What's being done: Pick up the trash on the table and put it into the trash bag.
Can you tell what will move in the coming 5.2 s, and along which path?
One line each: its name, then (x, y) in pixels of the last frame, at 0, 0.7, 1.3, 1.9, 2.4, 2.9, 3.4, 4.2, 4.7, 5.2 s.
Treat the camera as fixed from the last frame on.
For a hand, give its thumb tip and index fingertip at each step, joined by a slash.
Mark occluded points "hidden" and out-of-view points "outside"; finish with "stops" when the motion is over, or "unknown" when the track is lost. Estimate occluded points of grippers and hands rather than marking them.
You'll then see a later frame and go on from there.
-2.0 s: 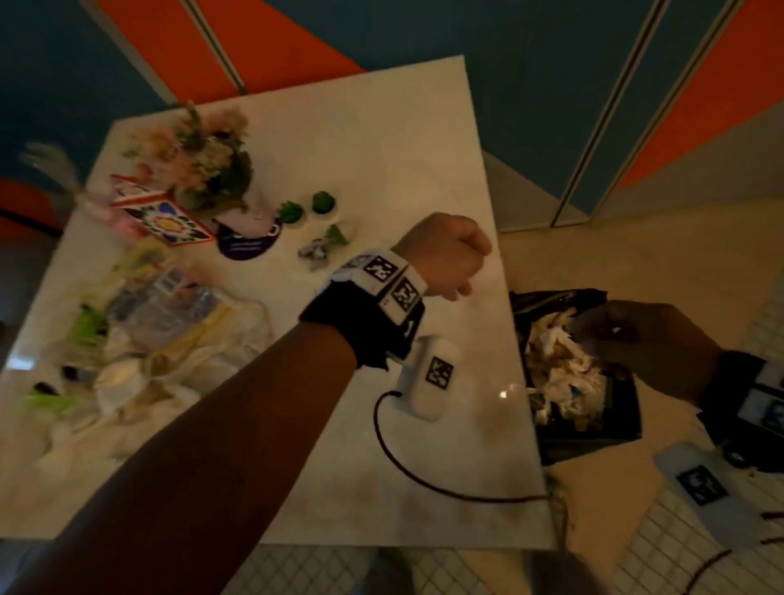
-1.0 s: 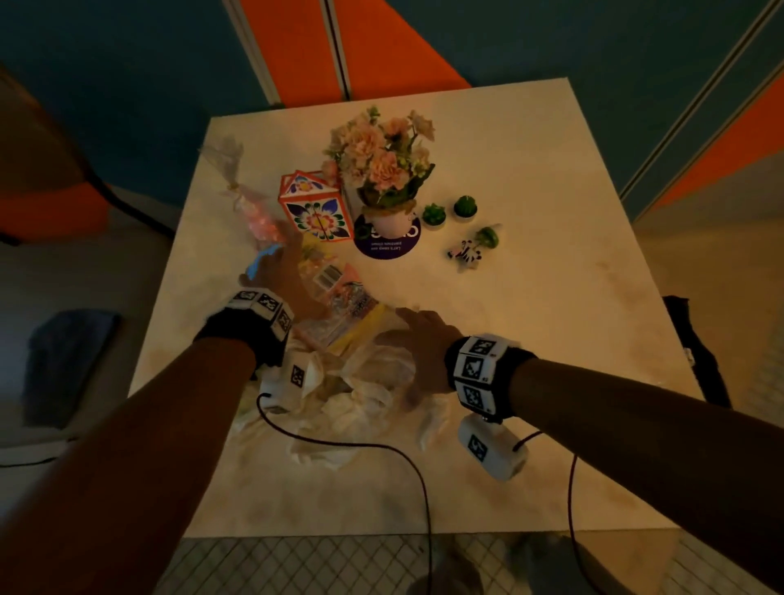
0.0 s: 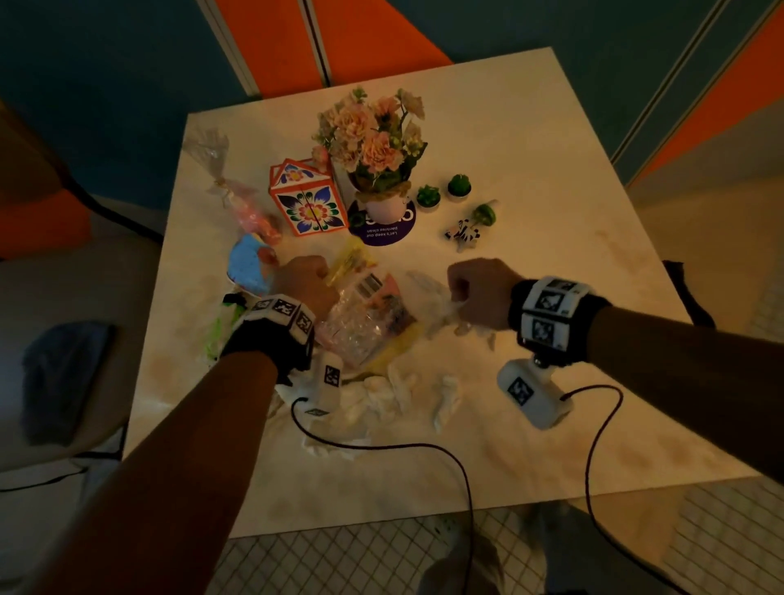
yellow and orange snack wrapper: (365, 313) (553, 197) (774, 229) (679, 289) (703, 291) (733, 293) stops
white tissue strip: (441, 304) (662, 250) (777, 334) (682, 347) hidden hidden hidden hidden hidden hidden
long white tissue piece: (447, 400) (447, 400) (447, 400) (447, 400) (447, 400) (447, 400) (447, 400) (447, 400) (432, 393) (418, 386)
left hand: (329, 290)/(327, 282) (495, 176)/(496, 159) (744, 236)/(730, 229) (671, 313)/(662, 298) unknown
right hand: (467, 309)/(463, 299) (695, 235)/(716, 227) outside (694, 341)/(679, 344) unknown

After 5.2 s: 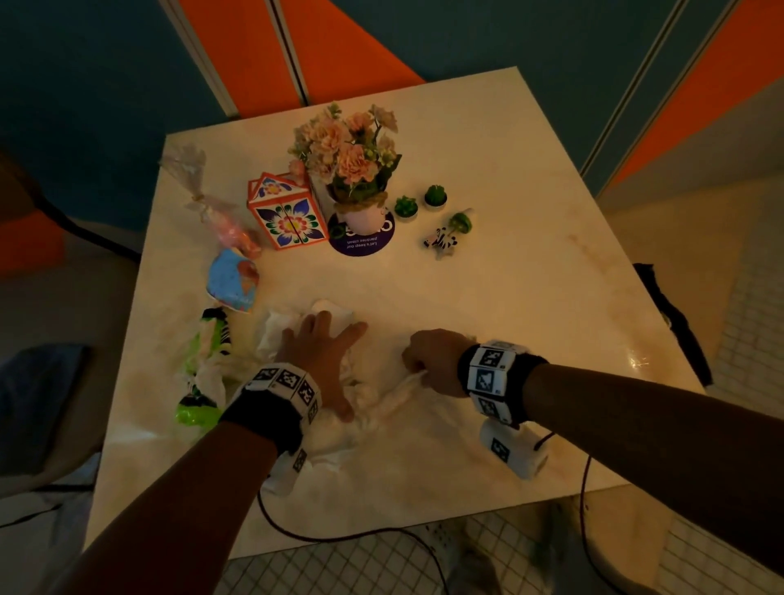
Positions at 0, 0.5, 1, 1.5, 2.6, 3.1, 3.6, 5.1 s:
crumpled tissue with striped wrapper: (343, 399) (358, 364) (372, 296) (420, 256) (659, 275) hidden hidden hidden
long white tissue piece: (402, 393) (454, 364) (500, 320) (596, 298) (772, 324) (685, 308) (647, 323) hidden
left hand: (352, 417)/(362, 321) (346, 380)/(344, 308) (358, 319)/(381, 269) (430, 262)/(426, 217) (688, 267)/(666, 253) unknown
right hand: (425, 374)/(420, 371) (460, 353)/(451, 351) (495, 310)/(492, 306) (591, 291)/(585, 293) (763, 343)/(772, 339) (665, 321)/(679, 316) (644, 330)/(635, 333) (606, 255)/(600, 252)

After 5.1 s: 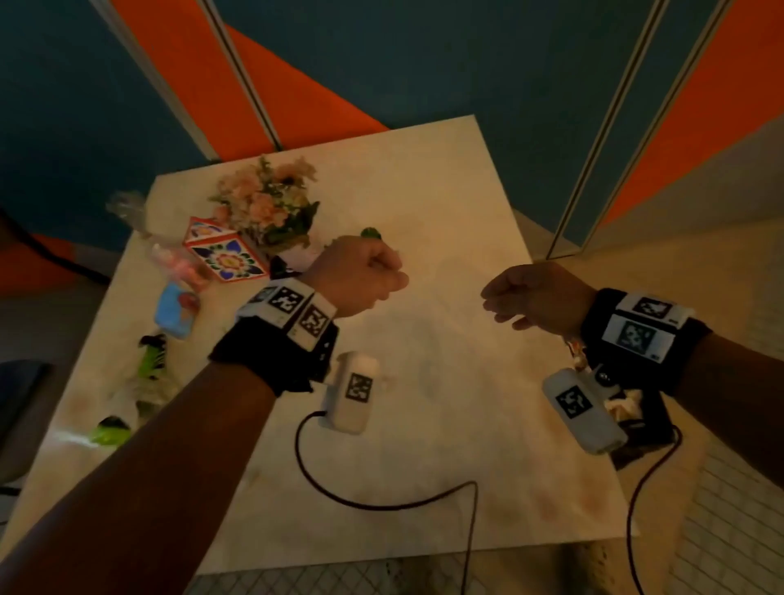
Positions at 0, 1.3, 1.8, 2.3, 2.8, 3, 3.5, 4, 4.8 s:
white foam container with tissue: hidden hidden (224, 384) (231, 397) (199, 376) (180, 348) (177, 265) (470, 190) (627, 306)
crumpled white tissue: hidden (232, 370) (283, 372) (260, 388) (312, 371) (337, 371) (438, 362) (653, 353) (631, 373)
left hand: (408, 275)/(404, 269) (226, 430)/(207, 363) (221, 433)/(237, 361) (228, 425)/(233, 381) (221, 380)/(207, 349) (212, 352)/(197, 324) (225, 274)/(202, 234) (510, 219)/(491, 166) (644, 314)/(622, 294)
right hand: (489, 305)/(486, 302) (249, 377)/(240, 359) (290, 355)/(280, 357) (258, 402)/(255, 383) (304, 357)/(290, 355) (334, 343)/(315, 358) (436, 322)/(433, 320) (640, 302)/(653, 316) unknown

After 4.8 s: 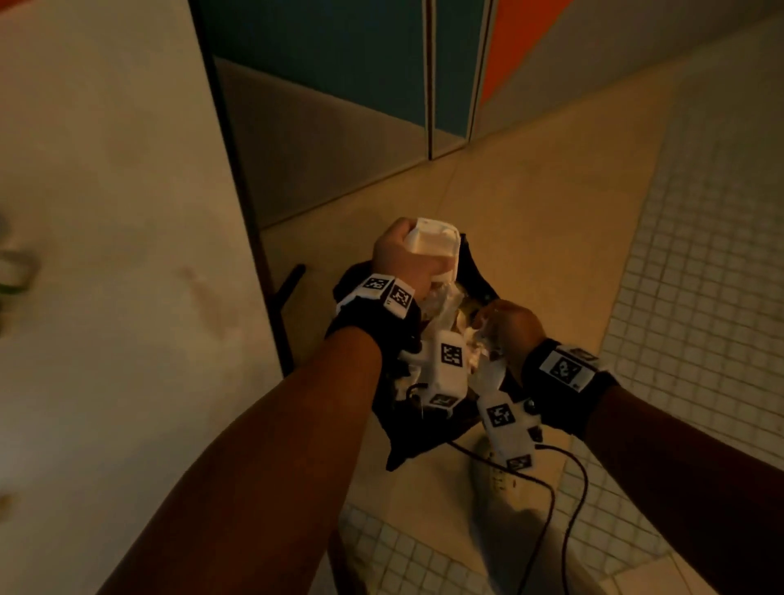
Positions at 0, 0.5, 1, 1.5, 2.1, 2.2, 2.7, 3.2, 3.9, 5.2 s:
white foam container with tissue: (434, 249) (447, 299) (445, 310) hidden hidden hidden hidden hidden hidden hidden
crumpled white tissue: (428, 361) (468, 331) (468, 355) hidden hidden hidden hidden hidden hidden hidden
green wrapper with tissue: outside outside outside outside outside outside outside outside outside (256, 334)
white paper scrap and tissue: hidden hidden hidden hidden outside outside outside outside outside (496, 413)
left hand: (455, 258)/(431, 229) (445, 297)/(428, 269) (435, 244)/(421, 253) outside outside outside outside outside outside (291, 256)/(298, 241)

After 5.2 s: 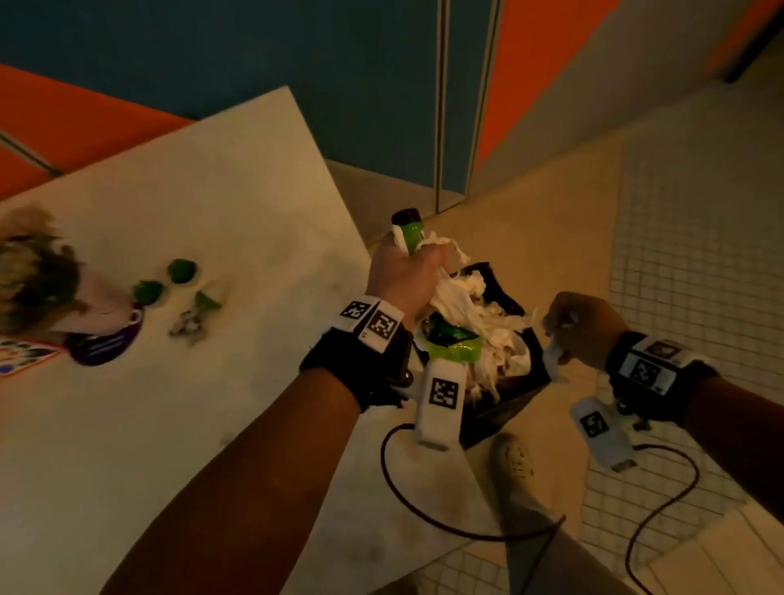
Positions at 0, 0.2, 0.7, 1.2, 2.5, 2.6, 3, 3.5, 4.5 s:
green wrapper with tissue: (439, 294) (471, 291) (477, 307) (466, 313) hidden hidden hidden hidden hidden
white paper scrap and tissue: (552, 350) (545, 347) (510, 346) (507, 359) hidden hidden hidden hidden hidden
tiny white paper scrap: (229, 444) (229, 444) (229, 444) (229, 444) (229, 444) (229, 444) (229, 444) (179, 440) (71, 433)
left hand: (456, 254)/(443, 252) (476, 251)/(454, 250) (476, 296)/(446, 277) (483, 327)/(473, 314) (83, 386)/(87, 378) (6, 415)/(6, 413) outside outside outside
right hand: (563, 339)/(553, 332) (551, 342)/(545, 340) (515, 338)/(497, 343) (504, 354)/(497, 339) (302, 425)/(288, 402) (254, 457)/(244, 425) (201, 475)/(197, 441) (226, 451)/(203, 468) (38, 461)/(35, 453)

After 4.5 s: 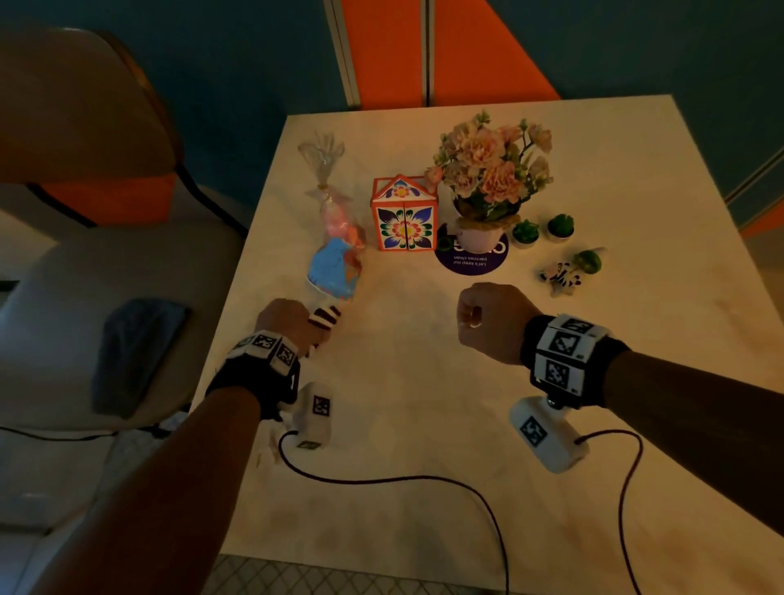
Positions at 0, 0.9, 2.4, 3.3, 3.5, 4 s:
black and white striped wrapper: (322, 321) (260, 405) (280, 451) (247, 433) (278, 384) (381, 342)
blue paper wrapper: (333, 269) (297, 308) (365, 305) (461, 291) (485, 296) (667, 310)
left hand: (330, 319)/(312, 330) (261, 421)/(247, 411) (280, 451)/(276, 433) (260, 422)/(248, 422) (292, 369)/(276, 357) (396, 329)/(398, 324)
right hand: (457, 332)/(462, 325) (310, 319)/(312, 325) (398, 325)/(389, 325) (485, 318)/(487, 319) (514, 322)/(520, 327) (704, 336)/(717, 337)

